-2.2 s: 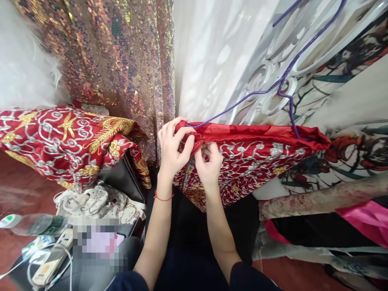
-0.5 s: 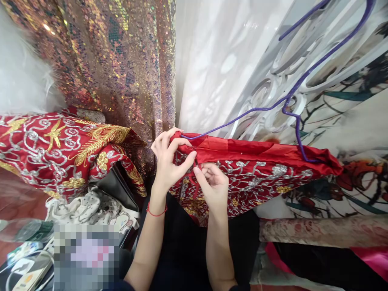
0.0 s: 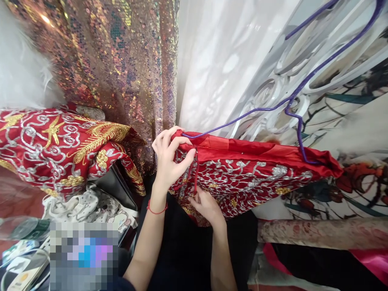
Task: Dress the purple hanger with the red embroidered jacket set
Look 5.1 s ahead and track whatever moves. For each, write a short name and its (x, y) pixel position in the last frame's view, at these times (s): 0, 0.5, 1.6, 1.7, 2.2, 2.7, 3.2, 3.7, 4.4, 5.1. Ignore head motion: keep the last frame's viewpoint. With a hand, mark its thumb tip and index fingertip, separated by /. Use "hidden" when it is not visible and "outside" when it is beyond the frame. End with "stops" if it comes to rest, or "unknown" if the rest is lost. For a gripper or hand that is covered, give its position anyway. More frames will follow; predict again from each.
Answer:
red embroidered skirt: (242, 174) (243, 178) (235, 176) (235, 177) (236, 175) (241, 175) (240, 183) (242, 185) (243, 186) (231, 186)
left hand: (190, 149)/(189, 146) (186, 154)/(184, 147) (186, 149)/(181, 159) (183, 149)/(180, 159) (151, 137)/(151, 139) (183, 127)/(193, 121) (188, 135)/(188, 136) (194, 132)/(190, 140) (192, 126)/(192, 131) (181, 129)/(183, 131)
right hand: (191, 198)/(191, 197) (195, 153)/(195, 162) (186, 145)/(190, 143) (185, 151)/(188, 148) (215, 170)/(213, 180) (194, 155)/(193, 154) (191, 149)/(187, 154) (188, 158)/(190, 165) (180, 178)/(174, 187) (297, 158)/(329, 142)

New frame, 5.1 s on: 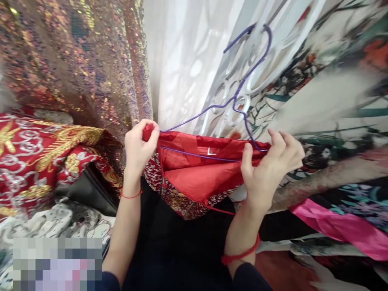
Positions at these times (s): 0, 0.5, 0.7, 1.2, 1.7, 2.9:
red embroidered skirt: (203, 174) (201, 173) (204, 173) (208, 188) (206, 217) (207, 227)
left hand: (156, 129)/(158, 131) (134, 124)/(139, 134) (133, 126)/(140, 131) (150, 143)/(156, 153) (133, 151)/(141, 161) (168, 209)/(166, 203)
right hand: (247, 145)/(265, 131) (279, 151)/(272, 152) (282, 154)/(275, 158) (290, 179)/(283, 183) (261, 243)/(271, 224) (229, 250)/(233, 259)

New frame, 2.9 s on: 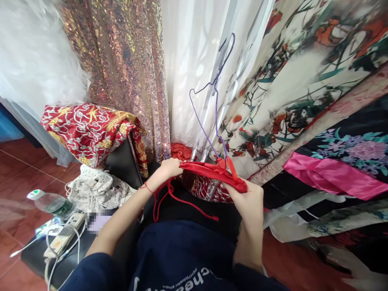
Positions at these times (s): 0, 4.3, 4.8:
red embroidered skirt: (209, 178) (57, 156) (44, 151)
left hand: (180, 171)/(179, 170) outside/(14, 184) (47, 179)/(41, 178)
right hand: (223, 181)/(226, 190) (84, 159)/(49, 151) (31, 114)/(19, 100)

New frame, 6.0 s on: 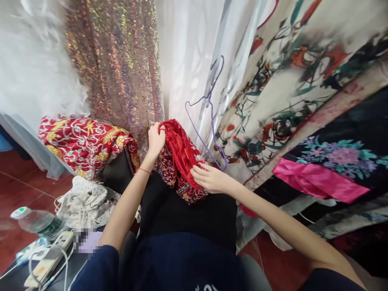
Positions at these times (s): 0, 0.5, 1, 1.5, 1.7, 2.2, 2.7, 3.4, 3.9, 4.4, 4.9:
red embroidered skirt: (181, 162) (200, 168) (208, 169) (206, 165) (205, 163) (199, 167) (194, 167) (195, 166) (196, 168) (197, 160) (199, 161)
left hand: (162, 128)/(164, 131) (175, 129)/(177, 131) (191, 129)/(191, 131) (184, 135)/(181, 139) (184, 136)/(182, 139) (183, 135)/(180, 142) unknown
right hand: (197, 181)/(192, 178) (232, 174)/(234, 175) (248, 173)/(247, 173) (251, 135)/(243, 136) (252, 123)/(244, 127) (221, 119)/(220, 122) (215, 125)/(216, 127) (214, 125)/(216, 128) (221, 126)/(223, 129) (226, 125)/(228, 127) (228, 124)/(230, 129)

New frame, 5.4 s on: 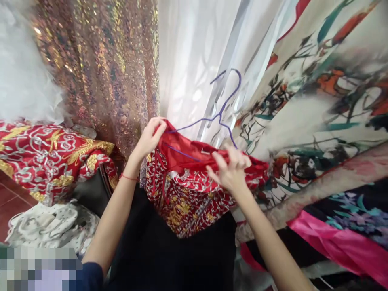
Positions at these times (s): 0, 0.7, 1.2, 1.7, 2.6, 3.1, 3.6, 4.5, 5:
red embroidered skirt: (194, 182) (189, 175) (193, 173) (204, 172) (210, 172) (211, 172) (212, 172) (211, 173) (209, 171)
left hand: (165, 129)/(165, 132) (161, 142)/(164, 137) (183, 143)/(179, 136) (187, 145)/(178, 149) (190, 145)/(181, 153) (192, 147)/(182, 154) (193, 149)/(183, 154) (169, 192)/(165, 195) (171, 188)/(171, 194)
right hand: (207, 167)/(212, 155) (192, 153)/(187, 152) (191, 141)/(187, 140) (178, 182)/(176, 181) (171, 187)/(172, 190) (173, 189)/(173, 191) (175, 189)/(175, 191) (168, 186)/(166, 190) (170, 169)/(168, 173)

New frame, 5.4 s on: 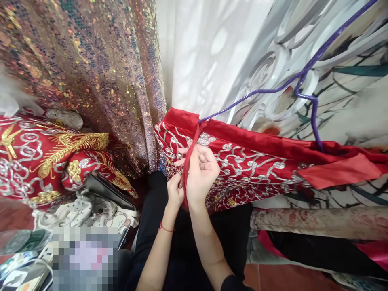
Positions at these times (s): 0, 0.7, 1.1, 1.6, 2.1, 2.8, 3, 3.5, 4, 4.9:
red embroidered skirt: (239, 162) (238, 165) (242, 167) (241, 177) (251, 180) (244, 172) (237, 170) (245, 175) (248, 174) (243, 174)
right hand: (192, 147)/(188, 150) (192, 165)/(186, 166) (308, 186)/(336, 164) (385, 153)/(387, 153) (343, 209)/(357, 226) (324, 153)/(324, 152) (267, 166)/(259, 166) (187, 166)/(181, 170) (193, 173)/(193, 169) (185, 213)/(192, 228)

